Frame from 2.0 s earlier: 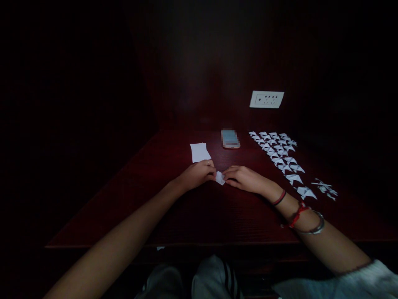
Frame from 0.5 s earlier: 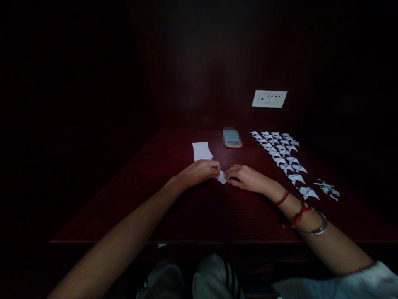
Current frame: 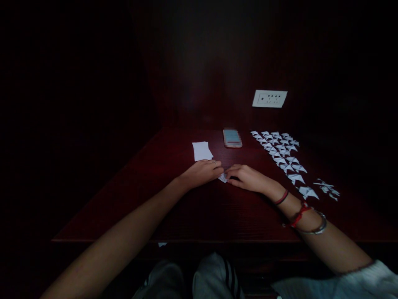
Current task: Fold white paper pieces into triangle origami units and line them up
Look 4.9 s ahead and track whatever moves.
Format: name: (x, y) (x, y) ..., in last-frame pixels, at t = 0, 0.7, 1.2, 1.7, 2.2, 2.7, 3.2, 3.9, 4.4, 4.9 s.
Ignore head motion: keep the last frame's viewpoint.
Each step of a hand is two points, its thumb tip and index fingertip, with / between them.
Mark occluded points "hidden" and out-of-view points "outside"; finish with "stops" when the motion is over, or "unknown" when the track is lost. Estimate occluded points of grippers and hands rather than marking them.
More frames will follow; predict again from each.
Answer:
left hand: (221, 174)/(219, 174) (222, 178)/(221, 176) (221, 179)/(224, 173) (220, 178)/(223, 178) (220, 179)/(224, 177) (219, 183)/(224, 184) (219, 187)/(226, 185) (219, 191)/(231, 186) (215, 188)/(229, 184) (215, 186)/(228, 183)

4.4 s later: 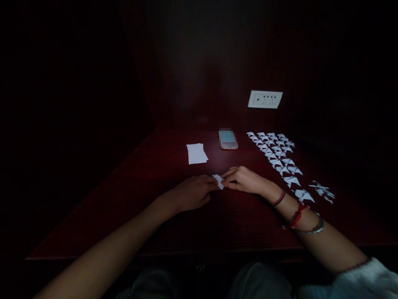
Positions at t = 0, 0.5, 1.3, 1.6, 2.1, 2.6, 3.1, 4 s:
left hand: (210, 194)/(225, 190) (210, 192)/(224, 188) (210, 195)/(220, 190) (211, 199)/(222, 192) (213, 194)/(220, 191) (211, 195)/(222, 191) (208, 190)/(222, 188) (209, 188)/(218, 184)

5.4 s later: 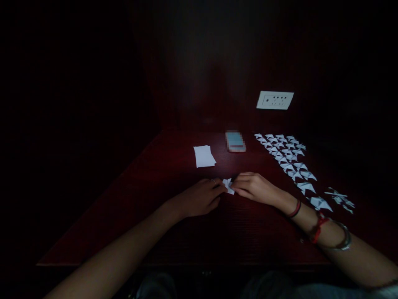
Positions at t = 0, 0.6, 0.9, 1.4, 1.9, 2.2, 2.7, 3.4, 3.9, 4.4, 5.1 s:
right hand: (236, 191)/(232, 191) (238, 186)/(237, 190) (238, 186)/(239, 190) (237, 186)/(238, 188) (243, 180)/(239, 181) (244, 191)/(233, 193) (246, 192)/(235, 194) (237, 190)/(236, 189) (238, 187)/(236, 188) (239, 189)/(237, 189) (240, 191)/(237, 193)

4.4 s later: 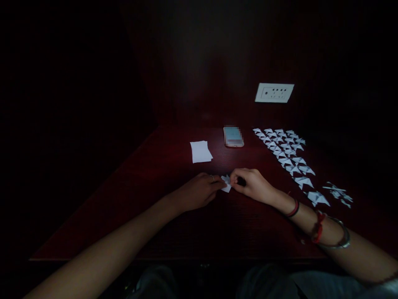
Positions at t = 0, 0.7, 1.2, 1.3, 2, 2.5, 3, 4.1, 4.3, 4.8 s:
left hand: (217, 193)/(229, 187) (216, 194)/(231, 185) (215, 193)/(231, 187) (215, 192)/(231, 187) (216, 191)/(231, 186) (222, 189)/(223, 187) (218, 178)/(220, 169) (218, 199)/(230, 191) stops
right hand: (235, 184)/(233, 185) (235, 186)/(233, 188) (238, 187)/(229, 188) (238, 188)/(229, 189) (244, 189)/(237, 193) (236, 192)/(228, 185) (233, 184)/(227, 170) (234, 198)/(229, 195) (234, 196)/(230, 196) (234, 190)/(229, 193)

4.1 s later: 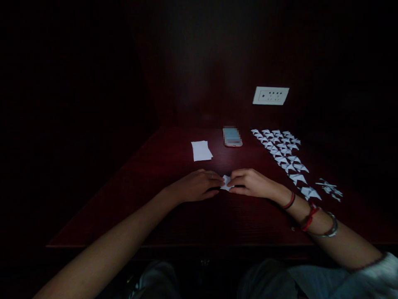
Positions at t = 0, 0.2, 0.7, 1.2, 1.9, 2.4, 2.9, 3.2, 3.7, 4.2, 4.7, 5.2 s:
left hand: (218, 193)/(229, 186) (218, 193)/(229, 188) (218, 194)/(228, 188) (218, 196)/(231, 186) (214, 191)/(228, 189) (214, 190)/(227, 188) (214, 190)/(227, 188) (214, 190)/(227, 188) (215, 186)/(230, 184) (214, 188)/(230, 184) (209, 187)/(228, 182) (212, 188)/(231, 184)
right hand: (233, 192)/(228, 190) (233, 190)/(229, 191) (233, 184)/(228, 187) (231, 183)/(229, 185) (237, 187)/(227, 190) (238, 187)/(227, 190) (241, 185)/(231, 188) (241, 186)/(233, 191) (239, 183)/(231, 183) (236, 183)/(230, 183) (234, 181)/(230, 181) (230, 177)/(227, 178)

